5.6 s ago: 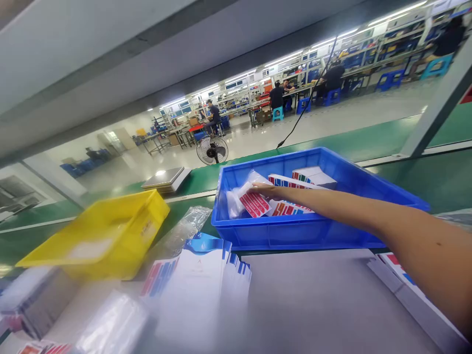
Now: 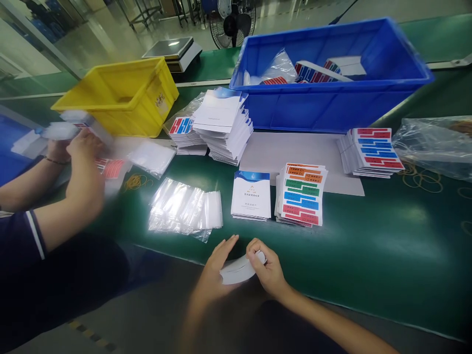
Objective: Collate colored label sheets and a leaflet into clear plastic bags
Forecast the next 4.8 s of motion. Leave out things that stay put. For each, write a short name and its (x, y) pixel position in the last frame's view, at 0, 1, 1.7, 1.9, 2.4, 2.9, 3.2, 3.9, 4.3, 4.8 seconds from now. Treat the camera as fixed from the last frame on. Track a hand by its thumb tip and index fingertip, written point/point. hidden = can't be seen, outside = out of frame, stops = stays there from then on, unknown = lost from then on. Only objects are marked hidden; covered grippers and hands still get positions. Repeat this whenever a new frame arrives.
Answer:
stack of red label sheets: (242, 268) (251, 275) (256, 273) (255, 274) (255, 277) (389, 270) (364, 219) (354, 216) stops
blue-and-white leaflet: hidden hidden hidden hidden hidden hidden hidden (253, 192) (227, 230) (220, 250)
left hand: (243, 278)/(237, 241) (252, 279)/(253, 258) (264, 280)/(260, 265) (265, 288)/(261, 270) (262, 282)/(259, 276) (308, 302)/(304, 278) (288, 283)/(288, 272) (230, 254)/(232, 247) unknown
right hand: (249, 255)/(251, 260) (277, 270)/(250, 246) (276, 269)/(252, 235) (270, 288)/(252, 240) (270, 280)/(269, 285) (412, 276)/(394, 272) (365, 214)/(365, 208) (243, 224)/(235, 205) (241, 263)/(221, 247) (254, 261)/(232, 244)

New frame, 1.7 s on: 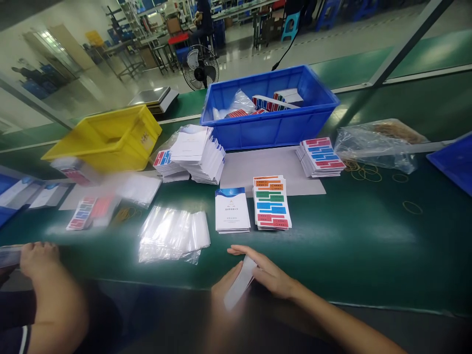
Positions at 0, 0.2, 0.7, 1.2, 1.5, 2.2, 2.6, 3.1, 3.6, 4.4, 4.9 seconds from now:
stack of red label sheets: (240, 282) (241, 284) (241, 286) (339, 253) (324, 214) (319, 213) stops
stack of blue-and-white leaflets: (232, 210) (232, 210) (232, 210) (232, 210) (232, 210) (232, 210) (232, 210) (232, 210) (232, 210) (231, 215) (223, 292)
blue-and-white leaflet: hidden hidden hidden hidden hidden (232, 206) (206, 243) (197, 260) (228, 208) hidden hidden
left hand: (248, 287)/(243, 273) (249, 294)/(245, 278) (245, 289)/(244, 284) (292, 301)/(287, 279) (274, 287)/(275, 277) (216, 268)/(220, 262) unknown
right hand: (252, 271)/(233, 245) (250, 292)/(233, 250) (249, 284)/(251, 290) (346, 252)/(341, 253) (322, 209)/(323, 204) (228, 237)/(218, 221) (222, 272)/(202, 260) (229, 267)/(206, 252) (239, 228)/(224, 219) (213, 203)/(221, 192) (210, 267)/(224, 251)

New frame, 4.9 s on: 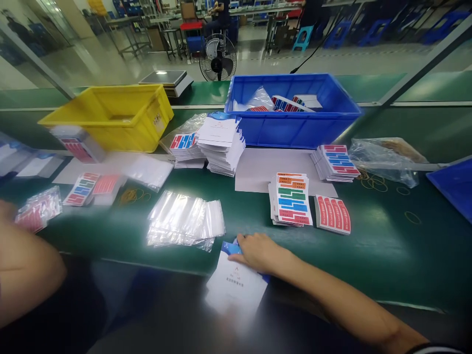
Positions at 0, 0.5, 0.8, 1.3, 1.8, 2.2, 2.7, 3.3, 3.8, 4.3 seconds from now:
stack of blue-and-white leaflets: (237, 280) (234, 271) (245, 259) (249, 199) (254, 200) stops
left hand: (232, 296)/(233, 281) (241, 287)/(226, 265) (248, 270)/(226, 252) (244, 219)/(252, 201) (245, 262)/(240, 240) (245, 253)/(246, 245) (245, 257)/(245, 250) (248, 256)/(250, 250) (237, 250)/(238, 245) (240, 251)/(242, 247)
right hand: (229, 254)/(240, 241) (266, 255)/(242, 224) (266, 235)/(249, 215) (301, 243)/(294, 227) (251, 224)/(246, 205) (258, 224)/(245, 218) (238, 224)/(237, 208) (247, 219)/(240, 212) (249, 225)/(240, 216) (254, 223)/(240, 215)

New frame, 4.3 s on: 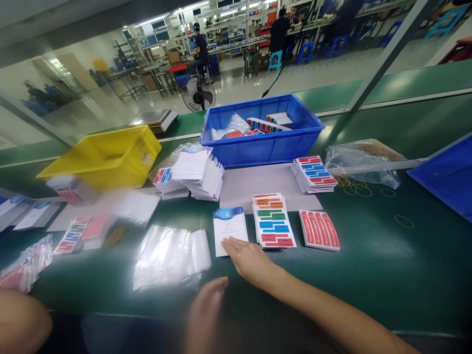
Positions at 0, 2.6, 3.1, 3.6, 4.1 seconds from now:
blue-and-white leaflet: (230, 230) hidden (233, 287) (240, 277) (246, 268)
multicolored label sheet: (274, 220) (274, 220) (275, 219) (253, 256) (233, 289)
right hand: (235, 253)/(221, 244) (271, 251)/(263, 225) (287, 243)/(273, 232) (293, 308)/(279, 286) (322, 249)/(314, 221)

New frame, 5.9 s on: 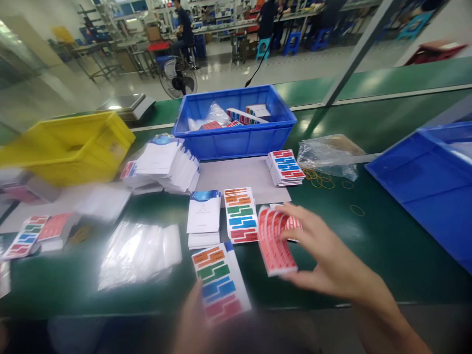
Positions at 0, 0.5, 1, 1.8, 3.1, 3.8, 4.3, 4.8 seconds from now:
blue-and-white leaflet: hidden (206, 284) (198, 280) (200, 273) (217, 283) (217, 276) (237, 273) (263, 275)
multicolored label sheet: hidden (205, 285) (196, 281) (198, 273) (209, 286) (208, 285) (219, 277) (235, 268)
red label sheet: (275, 242) (207, 285) (198, 281) (198, 277) (224, 310) (220, 299) (223, 281) (235, 279)
clear plastic bag: hidden hidden hidden (139, 252) (203, 274) (199, 281) (151, 294) (192, 267)
right hand: (278, 269)/(276, 240) (222, 298)/(215, 268) (206, 277)/(202, 281) (205, 274)/(199, 275) (218, 295)/(218, 308) (218, 288)/(222, 302) (235, 282)/(231, 252) (241, 278)/(233, 275)

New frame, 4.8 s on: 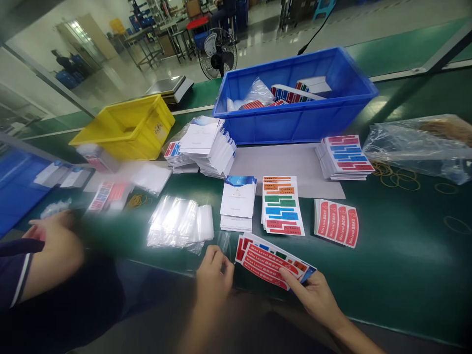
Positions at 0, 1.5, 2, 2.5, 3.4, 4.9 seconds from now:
multicolored label sheet: (271, 257) hidden (258, 257) hidden hidden hidden
red label sheet: (269, 267) hidden (258, 266) (253, 262) (265, 275) (312, 134)
clear plastic bag: (225, 246) (232, 246) (253, 255) (253, 257) (265, 274) (310, 131)
left hand: (222, 258)/(225, 266) (261, 275)/(257, 282) (260, 280)/(262, 289) (256, 278)/(261, 293) (247, 271)/(251, 277) (224, 223)/(228, 217)

